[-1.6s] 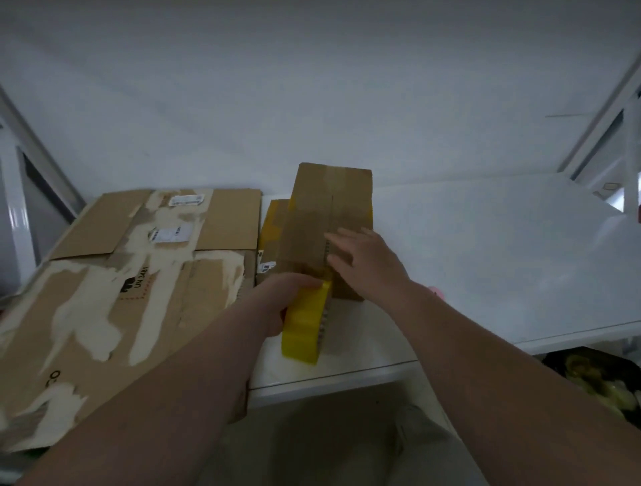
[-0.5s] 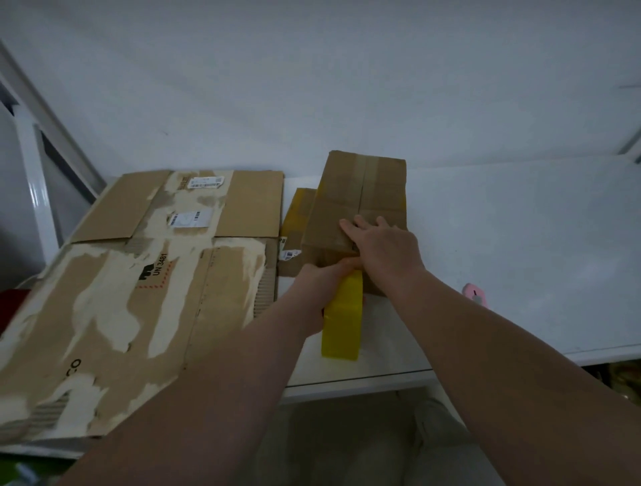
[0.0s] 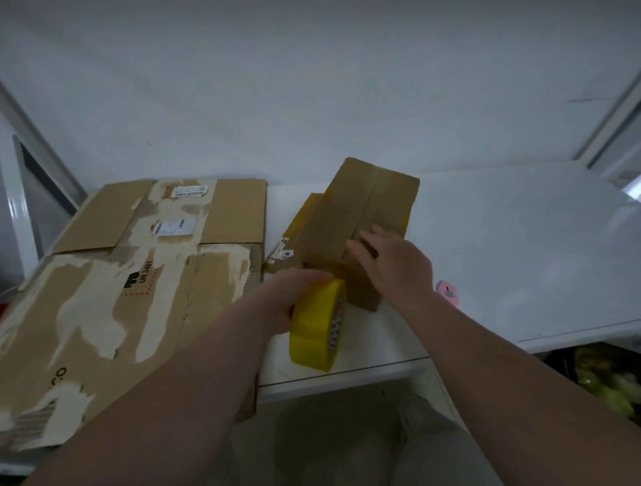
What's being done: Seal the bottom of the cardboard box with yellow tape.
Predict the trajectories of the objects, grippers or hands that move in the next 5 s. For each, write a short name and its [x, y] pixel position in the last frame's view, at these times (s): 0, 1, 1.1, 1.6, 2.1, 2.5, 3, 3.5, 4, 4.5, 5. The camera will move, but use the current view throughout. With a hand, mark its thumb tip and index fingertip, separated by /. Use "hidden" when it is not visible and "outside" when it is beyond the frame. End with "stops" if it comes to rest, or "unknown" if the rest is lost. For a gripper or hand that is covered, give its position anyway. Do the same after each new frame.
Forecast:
yellow tape roll: [317, 324] [318, 321] [317, 322] [303, 341] [304, 343] [303, 343] [303, 342] [302, 342] [297, 338] [278, 344] [275, 350]
small pink box cutter: [448, 293] [369, 224] [352, 228] [350, 229] [340, 253] [330, 280] [331, 283] [340, 238] [324, 237] stops
left hand: [335, 279]/[330, 274] [337, 276]/[336, 285] [336, 277]/[335, 285] [334, 290]/[325, 303] [326, 294]/[325, 304] [328, 293]/[329, 307] [326, 290]/[330, 305] [327, 294]/[326, 307] [319, 290]/[321, 305] [307, 296]/[303, 310] [297, 297]/[289, 305]
right hand: [352, 240]/[360, 228] [347, 251]/[355, 227] [327, 262]/[341, 228] [325, 268]/[342, 233] [334, 249]/[331, 233] [321, 268]/[328, 274] [330, 273]/[336, 283] [345, 240]/[330, 249] [316, 269]/[324, 248] [330, 291]/[329, 256] [327, 283]/[326, 248]

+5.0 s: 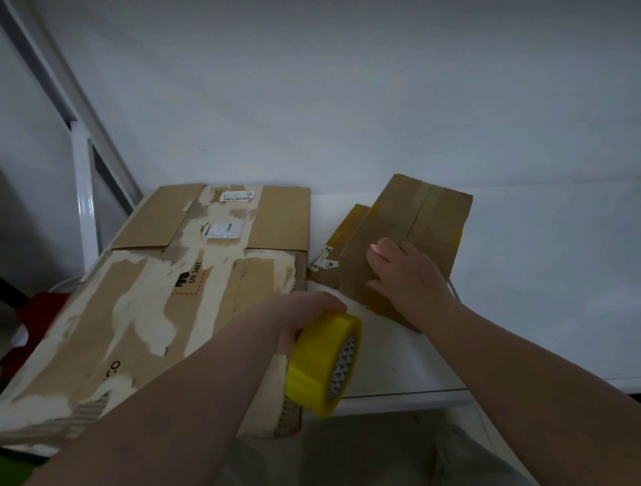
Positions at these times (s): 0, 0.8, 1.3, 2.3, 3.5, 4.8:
small brown cardboard box: [407, 246] [428, 280] stops
yellow tape roll: [324, 363] [337, 369] [364, 308] [431, 244] [478, 268] [428, 298]
small pink box cutter: [378, 250] hidden hidden [491, 216] [560, 228] [494, 250]
left hand: [349, 310]/[337, 317] [346, 317]/[350, 312] [330, 260]/[340, 262] [374, 222]/[376, 233] [354, 256]/[367, 283] [347, 304]/[348, 316]
right hand: [377, 296]/[377, 260] [351, 303]/[352, 304] [334, 344]/[372, 284] [428, 250]/[462, 221] [508, 271]/[537, 223] [448, 299]/[472, 244]

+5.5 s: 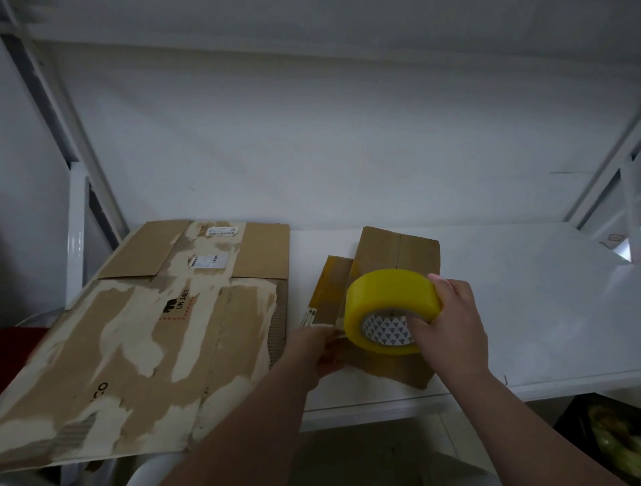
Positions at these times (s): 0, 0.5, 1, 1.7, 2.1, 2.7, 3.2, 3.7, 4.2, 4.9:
yellow tape roll: [393, 312] [394, 311] [395, 304] [387, 297] [386, 298] [479, 328] [487, 338] [488, 349] [486, 351] [485, 366]
small pink box cutter: [435, 279] [438, 288] hidden hidden hidden [501, 273] [504, 285] [501, 297] [500, 300] hidden
left hand: [338, 335]/[341, 334] [329, 331]/[328, 336] [337, 350]/[346, 311] [361, 346]/[361, 304] [355, 319]/[349, 315] [343, 322]/[362, 288] [352, 320]/[363, 285] [353, 320]/[363, 284] [355, 325]/[363, 285] [438, 374]/[449, 317]
right hand: [403, 306]/[427, 271] [406, 308]/[429, 282] [407, 303]/[422, 293] [403, 297]/[420, 286] [403, 297]/[418, 283] [488, 313]/[488, 272] [492, 324]/[491, 280] [488, 337]/[488, 293] [485, 340]/[486, 295] [480, 356]/[489, 315]

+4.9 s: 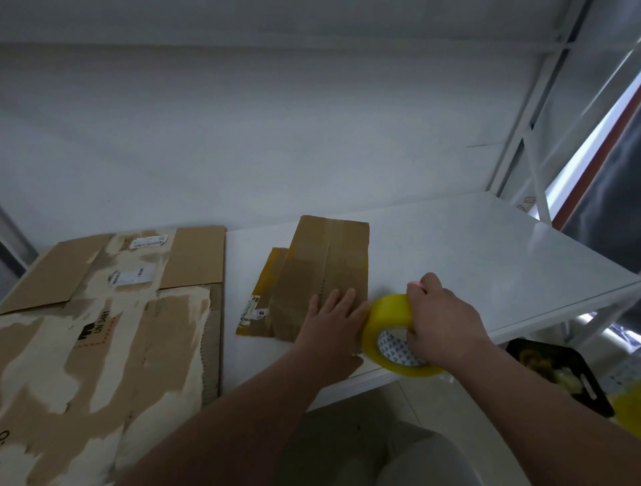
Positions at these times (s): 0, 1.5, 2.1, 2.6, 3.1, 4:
small brown cardboard box: [320, 283] [353, 277] [355, 288] [353, 288] [355, 290] [347, 289]
yellow tape roll: [404, 336] [248, 353] [264, 353] [267, 370] [269, 376] [265, 380]
small pink box cutter: hidden [309, 265] [292, 272] [291, 272] [290, 273] [281, 315]
left hand: [366, 351]/[371, 296] [264, 311]/[275, 305] [277, 317]/[280, 318] [283, 323]/[285, 333] [282, 327]/[286, 338] [277, 327]/[285, 336]
right hand: [398, 327]/[404, 288] [295, 285]/[295, 270] [273, 298]/[279, 272] [270, 309]/[277, 271] [271, 314]/[279, 275] [267, 309]/[280, 317]

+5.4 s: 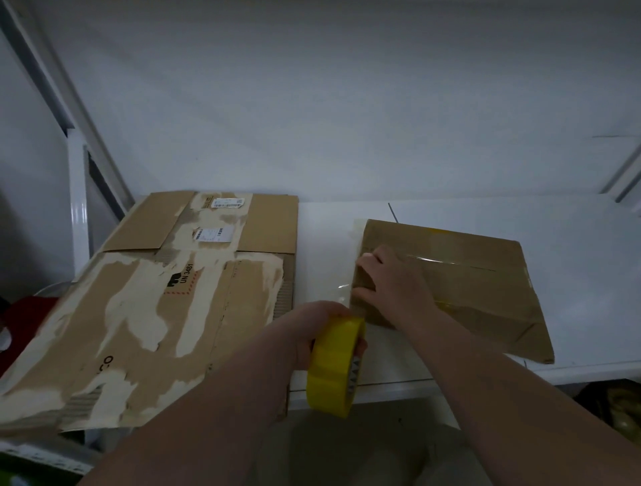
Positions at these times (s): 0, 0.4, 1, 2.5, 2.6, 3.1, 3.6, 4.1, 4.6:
yellow tape roll: [335, 366] [315, 369] [314, 365] [314, 378] [314, 379] [312, 379] [306, 382] [297, 350] [182, 301]
left hand: [357, 316]/[350, 331] [339, 317]/[336, 315] [335, 324]/[329, 307] [310, 312]/[321, 302] [312, 311]/[318, 297] [313, 310]/[314, 308] [311, 311]/[315, 321] [298, 287]/[298, 290] [228, 291]/[235, 279]
right hand: [350, 284]/[356, 257] [349, 285]/[362, 258] [334, 299]/[330, 305] [326, 309]/[325, 317] [326, 309]/[326, 318] [329, 311]/[332, 325] [314, 314]/[313, 313] [316, 276]/[311, 281] [243, 322]/[249, 311]

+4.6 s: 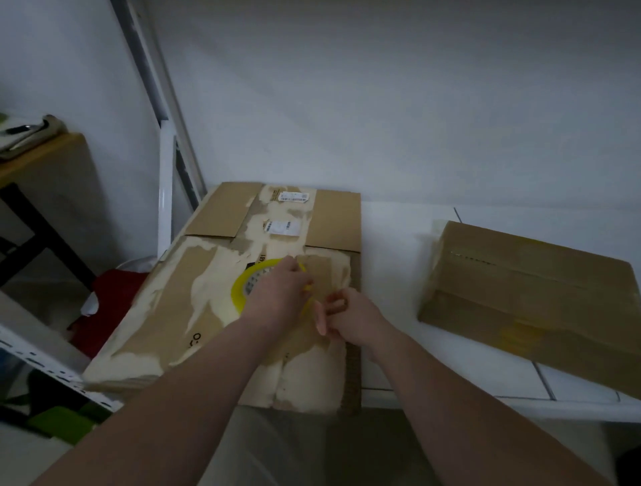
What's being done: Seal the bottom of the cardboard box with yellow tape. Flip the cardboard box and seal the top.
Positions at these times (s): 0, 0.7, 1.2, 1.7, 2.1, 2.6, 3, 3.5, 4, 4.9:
small brown cardboard box: [536, 304] [536, 299] [521, 283] [521, 283] [518, 286] [485, 279] [471, 281] stops
small pink box cutter: [320, 319] [336, 322] [346, 325] [346, 325] [346, 325] [346, 325] [346, 325] hidden hidden hidden
left hand: [309, 284]/[313, 273] [441, 267]/[415, 258] [471, 308]/[471, 322] [438, 244]/[441, 239] [462, 252]/[466, 253] [450, 264]/[435, 279] [413, 299]/[443, 286] [406, 301]/[445, 279] [417, 301]/[444, 274] [400, 326]/[427, 299]
right hand: [320, 315]/[324, 305] [506, 306]/[511, 281] [476, 338]/[508, 288] [467, 330]/[491, 301] [471, 322]/[485, 309] [497, 378]/[498, 338] [534, 348]/[505, 320] [451, 350]/[461, 323] [453, 314]/[448, 297] [459, 310]/[462, 308]

